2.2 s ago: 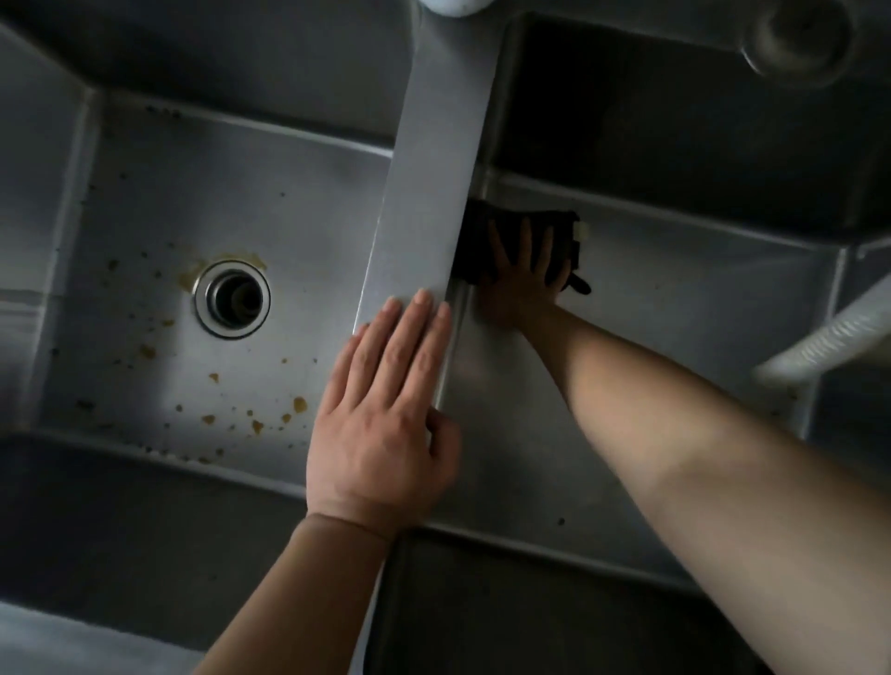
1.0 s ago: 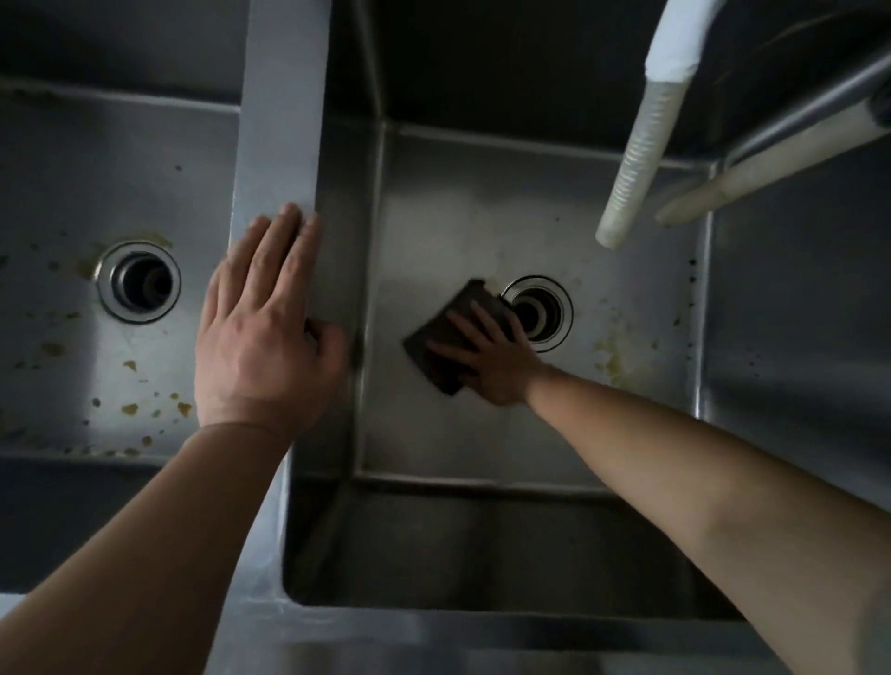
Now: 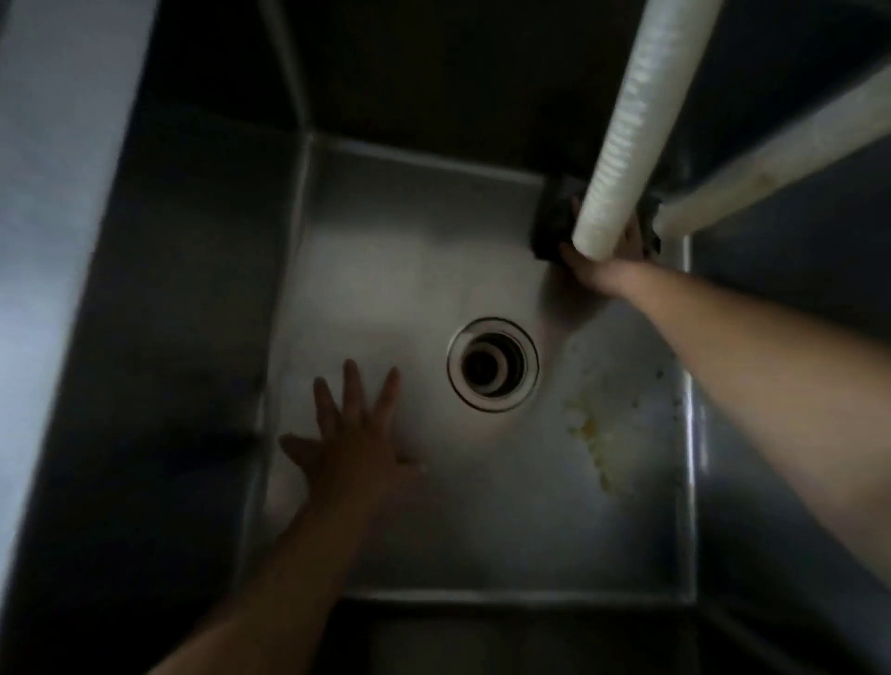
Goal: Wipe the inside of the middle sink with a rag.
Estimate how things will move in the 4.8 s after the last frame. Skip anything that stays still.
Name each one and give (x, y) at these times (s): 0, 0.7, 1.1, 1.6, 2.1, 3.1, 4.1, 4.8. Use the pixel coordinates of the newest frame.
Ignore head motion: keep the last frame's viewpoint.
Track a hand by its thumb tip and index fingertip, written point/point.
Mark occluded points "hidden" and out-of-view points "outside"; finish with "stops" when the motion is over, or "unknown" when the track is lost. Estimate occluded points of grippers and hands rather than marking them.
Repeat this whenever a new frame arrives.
dark gray rag: (568, 220) (587, 232) (635, 365) (609, 562) (635, 552) (617, 478) (554, 494) (667, 427)
left hand: (428, 458)/(395, 365) (423, 461)/(397, 364) (426, 467)/(398, 365) (423, 478)/(401, 369) (627, 592)/(657, 539) (641, 535)/(657, 484) (566, 537)/(582, 482) (654, 426)/(649, 416)
right hand: (557, 250)/(581, 206) (571, 241)/(584, 206) (597, 370)/(621, 332) (607, 533)/(601, 523) outside/(773, 606) outside/(787, 601) outside/(810, 590) outside/(817, 599)

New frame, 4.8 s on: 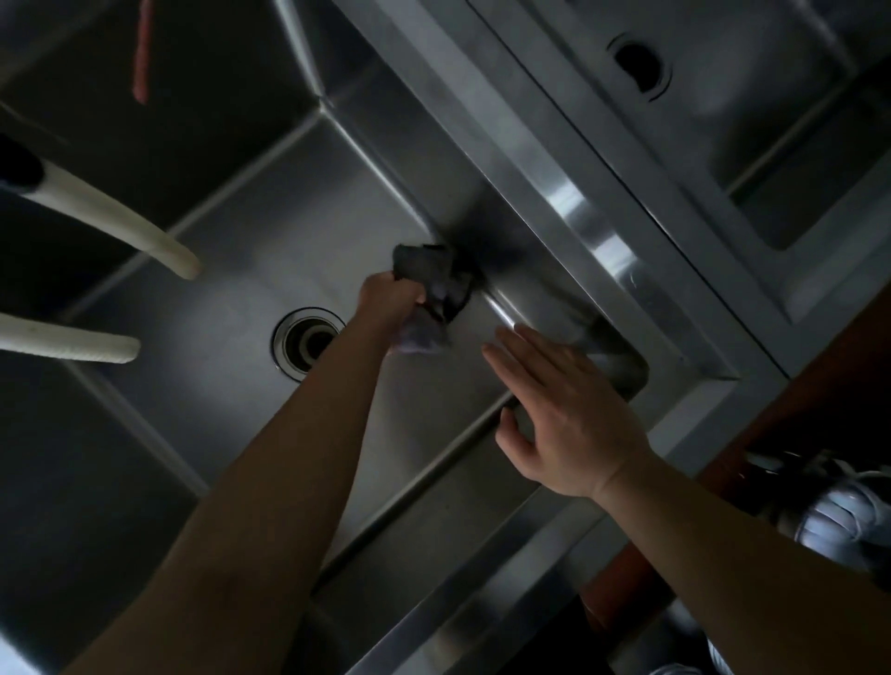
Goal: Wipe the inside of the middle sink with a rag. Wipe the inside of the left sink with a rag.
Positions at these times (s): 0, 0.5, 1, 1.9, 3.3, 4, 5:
dark gray rag: (429, 290) (462, 246) (405, 220) (425, 232) (662, 406) outside outside
left hand: (419, 298)/(415, 293) (460, 260)/(445, 217) (397, 264)/(380, 205) (403, 273)/(392, 194) outside outside outside
right hand: (504, 415)/(494, 349) (503, 413)/(493, 349) (503, 414)/(493, 352) (507, 418)/(492, 350) (630, 495)/(622, 421) outside outside

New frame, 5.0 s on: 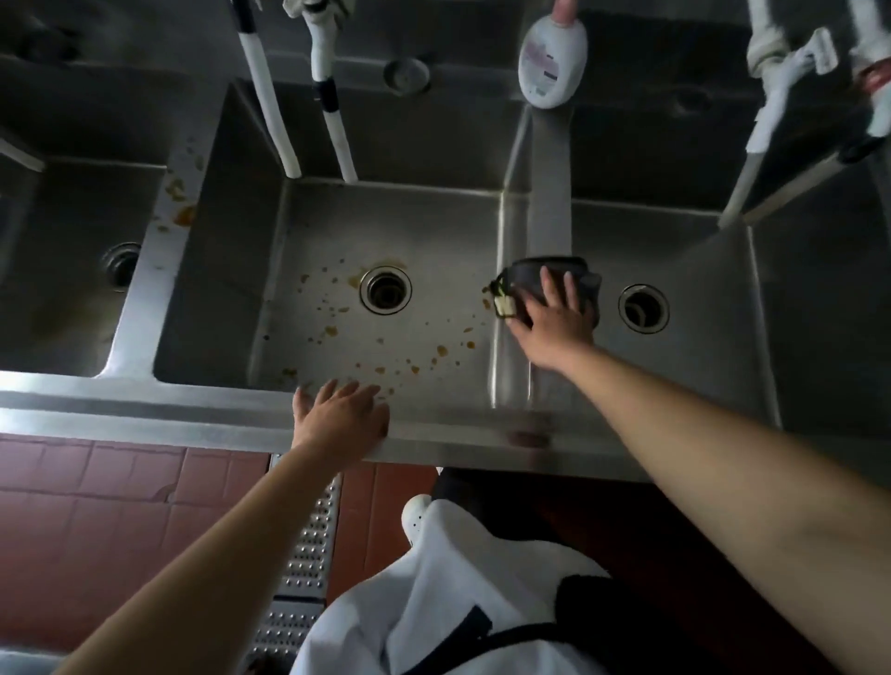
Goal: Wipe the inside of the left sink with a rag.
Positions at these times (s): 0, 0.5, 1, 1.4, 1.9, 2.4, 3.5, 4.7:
dark gray rag: (547, 287) (547, 180) (516, 311) (425, 372) (232, 386) (155, 298) outside (541, 116)
left hand: (385, 415)/(383, 397) (383, 394)/(382, 386) (397, 349)/(411, 323) (279, 368)/(299, 329) (176, 435)/(179, 385) (96, 341)/(80, 293) unknown
right hand: (507, 311)/(516, 281) (523, 209)/(520, 195) (540, 289)/(530, 287) (433, 385)/(437, 412) (230, 395)/(252, 410) (148, 209)/(182, 249) unknown

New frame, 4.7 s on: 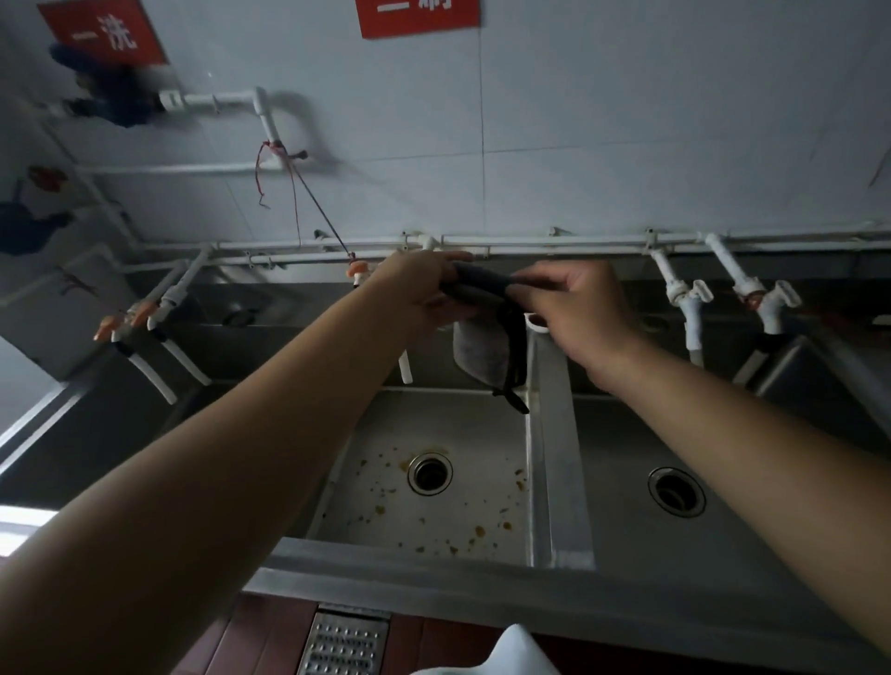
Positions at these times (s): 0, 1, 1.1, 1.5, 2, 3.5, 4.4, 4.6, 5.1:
dark gray rag: (490, 327) (279, 418) (268, 427) (303, 344) (280, 408) (356, 504) (382, 446) (407, 415) (418, 399)
left hand: (449, 285)/(472, 260) (260, 398)/(274, 382) (243, 392)/(252, 377) (180, 529)/(182, 499) (180, 532)/(189, 501) (212, 548)/(213, 509) (309, 395)/(304, 370) stops
right hand: (505, 286)/(499, 279) (269, 413)/(270, 404) (265, 416)/(269, 412) (308, 350)/(307, 339) (263, 432)/(269, 412) (338, 490)/(342, 494) (383, 434)/(393, 437) (397, 423)/(404, 413) (396, 410)/(411, 396)

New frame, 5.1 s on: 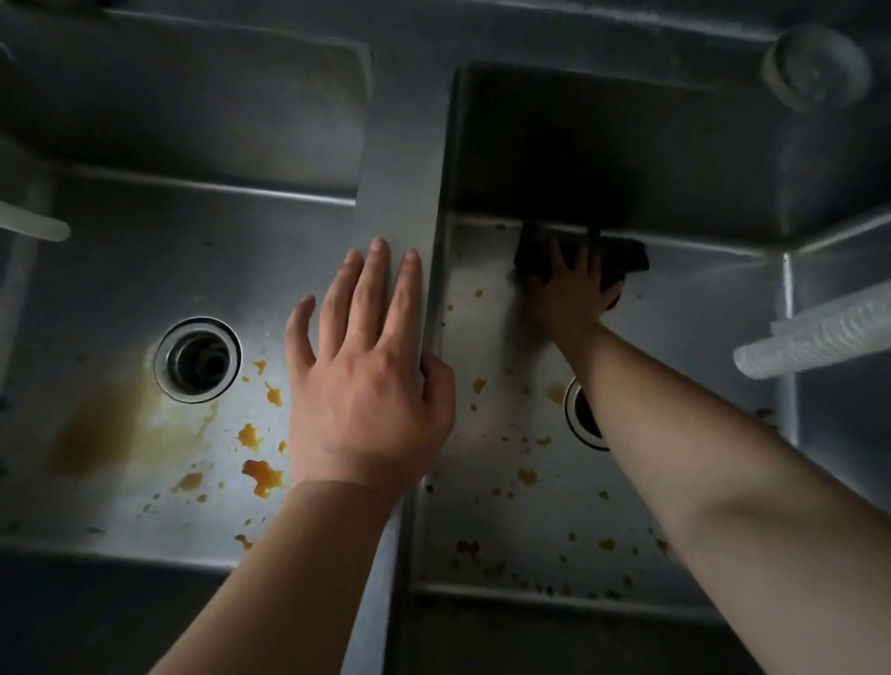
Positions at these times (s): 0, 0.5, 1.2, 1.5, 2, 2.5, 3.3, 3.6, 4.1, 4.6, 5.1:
dark gray rag: (578, 259) (492, 268) (504, 239) (511, 246) (544, 263) (484, 333) (594, 632) (711, 508) (624, 351) (549, 559) (755, 589)
left hand: (428, 354)/(403, 256) (428, 351)/(406, 258) (423, 351)/(413, 263) (422, 352)/(413, 263) (425, 351)/(413, 260) (427, 354)/(408, 263) (470, 589)/(465, 476) outside/(526, 625) outside/(523, 657) outside/(522, 655) outside/(520, 669)
right hand: (531, 278)/(554, 245) (458, 297)/(460, 259) (482, 261)/(470, 218) (489, 273)/(492, 219) (503, 272)/(527, 227) (448, 349)/(445, 310) (582, 618)/(576, 594) (706, 487)/(697, 488) (594, 365)/(585, 333) (565, 602)/(532, 595) (735, 599)/(714, 620)

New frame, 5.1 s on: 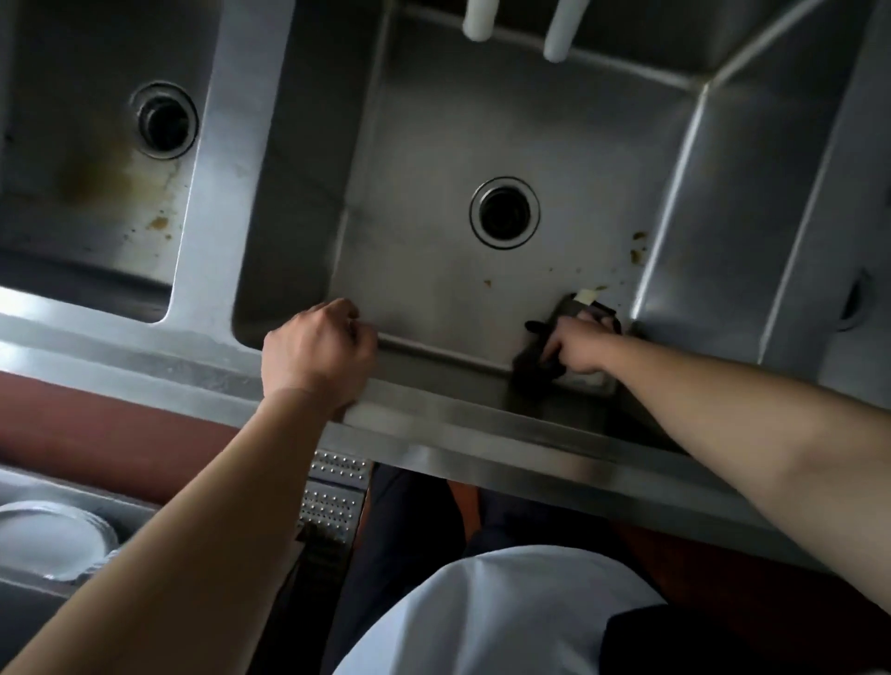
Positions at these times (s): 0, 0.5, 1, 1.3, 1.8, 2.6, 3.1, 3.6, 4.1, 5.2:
dark gray rag: (571, 345) (572, 293) (479, 297) (498, 274) (468, 260) (518, 94) (646, 165) (661, 116) (630, 242) (406, 235)
left hand: (361, 322)/(356, 320) (534, 346)/(529, 249) (485, 302)/(473, 280) (494, 279)/(491, 250) (481, 302)/(485, 257) (540, 140)/(543, 100) (626, 202)/(653, 148) (669, 157)/(681, 118) (602, 294)/(638, 279) (423, 292)/(431, 240)
right hand: (556, 352)/(535, 362) (584, 300)/(591, 272) (556, 306)/(555, 284) (660, 307)/(661, 275) (728, 269)/(729, 216) (743, 267)/(742, 214) (743, 269)/(761, 198) (746, 269)/(756, 217) (745, 267)/(756, 214) (590, 385)/(603, 378)

